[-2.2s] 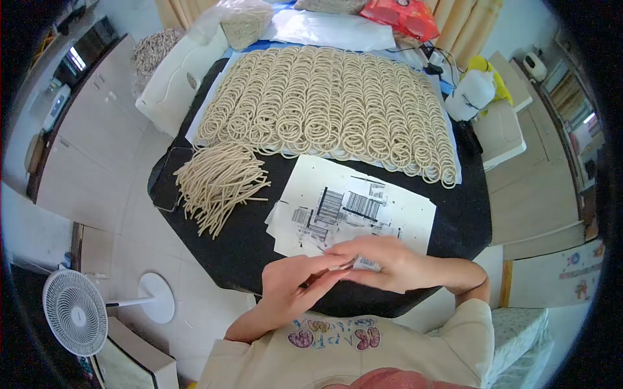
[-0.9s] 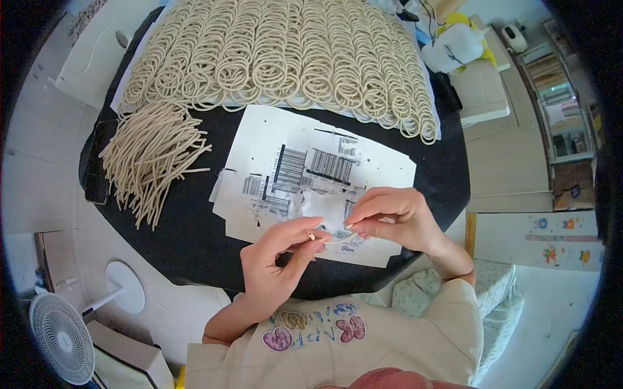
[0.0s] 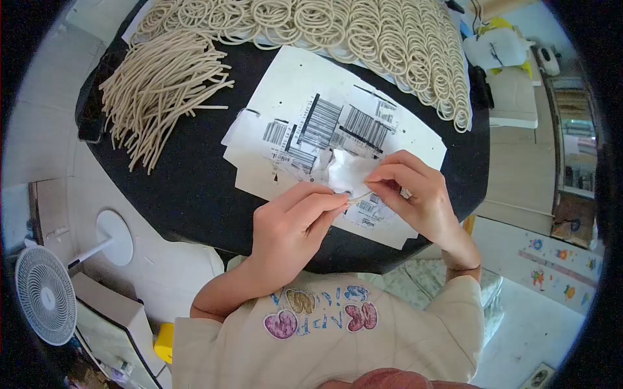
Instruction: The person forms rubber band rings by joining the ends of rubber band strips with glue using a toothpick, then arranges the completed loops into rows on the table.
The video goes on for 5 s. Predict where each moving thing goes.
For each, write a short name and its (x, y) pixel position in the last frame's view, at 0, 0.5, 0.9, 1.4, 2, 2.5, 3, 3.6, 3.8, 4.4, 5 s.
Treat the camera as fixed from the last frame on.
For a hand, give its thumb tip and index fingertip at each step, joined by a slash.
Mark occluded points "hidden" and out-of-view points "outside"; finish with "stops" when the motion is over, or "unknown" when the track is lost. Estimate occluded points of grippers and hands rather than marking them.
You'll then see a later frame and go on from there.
beige rubber band strip: (360, 198) (359, 199) (359, 199) (360, 198) (366, 206) (359, 218) (359, 219) (358, 222) (356, 221) (355, 215) (360, 209)
left hand: (338, 207)/(341, 198) (337, 207)/(342, 196) (338, 209)/(341, 200) (339, 210)/(342, 200) (337, 211)/(338, 199) (335, 211)/(340, 200) (336, 211)/(340, 200) (333, 210)/(338, 199) (334, 208)/(337, 198) (335, 208)/(338, 200) (322, 199)/(327, 189)
right hand: (377, 189)/(377, 179) (370, 188)/(372, 178) (367, 186)/(370, 176) (367, 185)/(370, 175) (373, 189)/(370, 180) (375, 200)/(362, 190) (375, 203)/(360, 190) (372, 203)/(359, 191) (370, 205)/(359, 192) (368, 205)/(359, 188) (343, 199)/(332, 191)

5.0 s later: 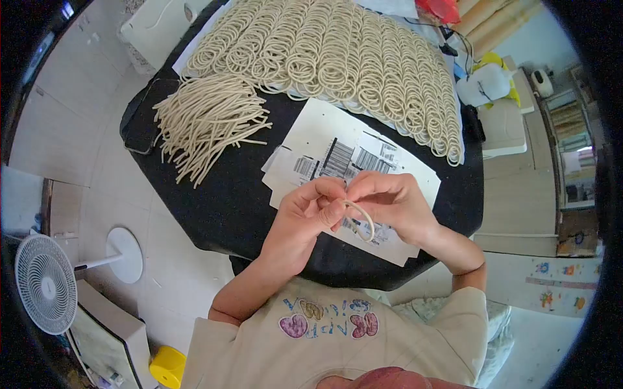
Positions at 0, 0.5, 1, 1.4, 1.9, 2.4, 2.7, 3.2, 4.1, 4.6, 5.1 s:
beige rubber band strip: (367, 219) (402, 133) (445, 47) (438, 51) (439, 44) hidden hidden hidden hidden hidden hidden
beige rubber band strip: hidden hidden hidden hidden (258, 136) (237, 128) (254, 144) (289, 190) (370, 216) stops
left hand: (341, 205)/(344, 200) (293, 166)/(294, 140) (256, 140)/(253, 126) (254, 139)/(255, 125) (250, 138)/(248, 132) (231, 132)/(230, 118) (248, 151)/(242, 143) (288, 189)/(296, 175) (352, 221)/(354, 212) stops
right hand: (355, 207)/(347, 202) (418, 118)/(413, 114) (448, 43)/(451, 45) (442, 47)/(446, 48) (440, 32)/(442, 32) (352, 155)/(354, 150) (326, 178)/(323, 168) (333, 202)/(318, 176) (380, 206)/(378, 198) stops

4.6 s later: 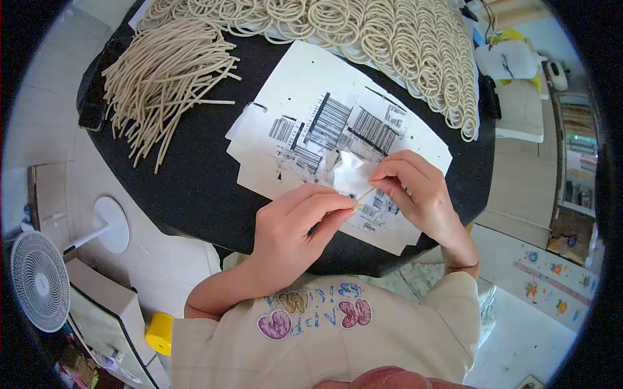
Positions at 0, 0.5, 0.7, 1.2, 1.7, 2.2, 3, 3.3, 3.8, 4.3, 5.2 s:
beige rubber band strip: (365, 196) (364, 199) (364, 199) (370, 202) (366, 215) (364, 217) (361, 221) (360, 223) (371, 230) (427, 67) (458, 13)
right hand: (380, 186)/(382, 175) (376, 187)/(378, 176) (375, 187)/(378, 177) (380, 187)/(382, 178) (382, 190)/(373, 183) (379, 193)/(369, 185) (379, 191)/(369, 179) (376, 191)/(368, 179) (363, 202)/(353, 193) (457, 64)/(451, 60) (461, 5)/(465, 10)

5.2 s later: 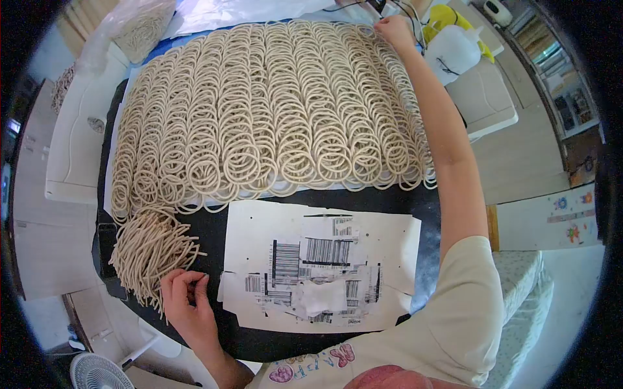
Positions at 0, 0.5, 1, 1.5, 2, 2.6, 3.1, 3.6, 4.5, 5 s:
beige rubber band strip: (192, 281) (230, 352) (322, 344) (338, 325) (331, 318) (332, 319) (331, 320) (330, 320) (331, 323) (330, 335)
left hand: (201, 280)/(195, 277) (221, 343)/(203, 336) (277, 341)/(272, 336) (319, 331)/(315, 325) (318, 330)/(315, 326) (318, 329)/(313, 327) (318, 331)/(313, 329) (317, 331)/(313, 330) (314, 333)/(312, 328) (314, 330)/(312, 323)
right hand: (375, 22)/(381, 25) (285, 299)/(247, 274) (352, 354)/(338, 354) (348, 308)/(340, 303) (346, 302)/(340, 300) (342, 301)/(337, 297) (342, 301)/(335, 300) (341, 301)/(335, 299) (338, 305)/(332, 302) (336, 317)/(326, 314)

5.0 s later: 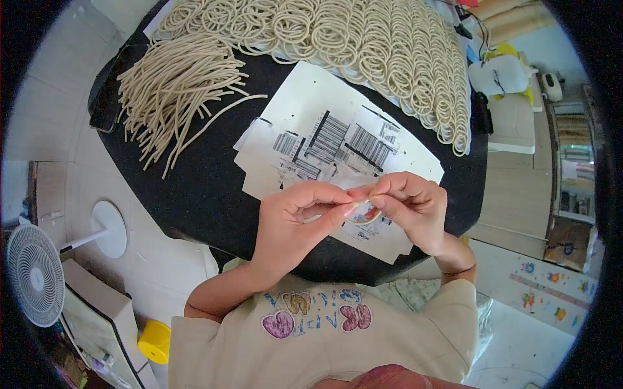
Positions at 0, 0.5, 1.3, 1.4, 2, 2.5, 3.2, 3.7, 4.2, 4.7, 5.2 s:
beige rubber band strip: (364, 222) (365, 224) (363, 226) (363, 226) (360, 226) (360, 227) (379, 238) (378, 226) (469, 28) (453, 35) hidden
left hand: (347, 210)/(349, 200) (347, 211)/(349, 201) (346, 210)/(348, 202) (346, 211)/(348, 203) (343, 211)/(347, 200) (345, 211)/(348, 203) (355, 226)/(357, 213) (342, 208)/(353, 192) (245, 119)/(245, 94) (247, 118)/(249, 93) (230, 109)/(223, 106)
right hand: (378, 201)/(368, 194) (378, 200)/(367, 194) (378, 205)/(366, 197) (377, 205)/(366, 197) (375, 204)/(364, 196) (375, 203)/(365, 196) (396, 206)/(391, 194) (379, 203)/(373, 194) (475, 26)/(475, 26) (454, 31)/(456, 32) (448, 39)/(442, 37)

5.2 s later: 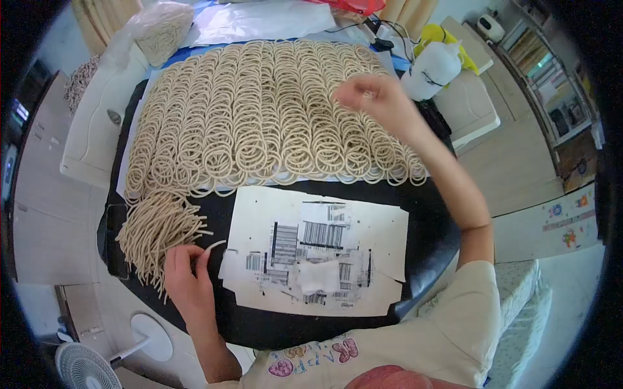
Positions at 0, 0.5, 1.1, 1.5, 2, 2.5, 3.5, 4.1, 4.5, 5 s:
beige rubber band strip: (207, 250) (281, 272) (346, 283) (345, 280) (349, 279) (351, 279) (353, 298) (354, 299) (353, 298) (350, 286)
left hand: (202, 254)/(195, 255) (254, 325)/(246, 312) (308, 309)/(305, 302) (309, 307)/(307, 299) (311, 308)/(308, 302) (313, 307)/(309, 302) (307, 307)/(307, 299) (308, 308)/(308, 299) (306, 306)/(305, 298) (305, 313)/(302, 306)
right hand: (343, 98)/(339, 96) (300, 318)/(279, 305) (339, 288)/(334, 281) (335, 279)/(328, 276) (334, 280)/(330, 274) (332, 282)/(327, 276) (332, 295)/(320, 291) (332, 295)/(319, 292) (330, 296)/(318, 291) (329, 291)/(319, 285)

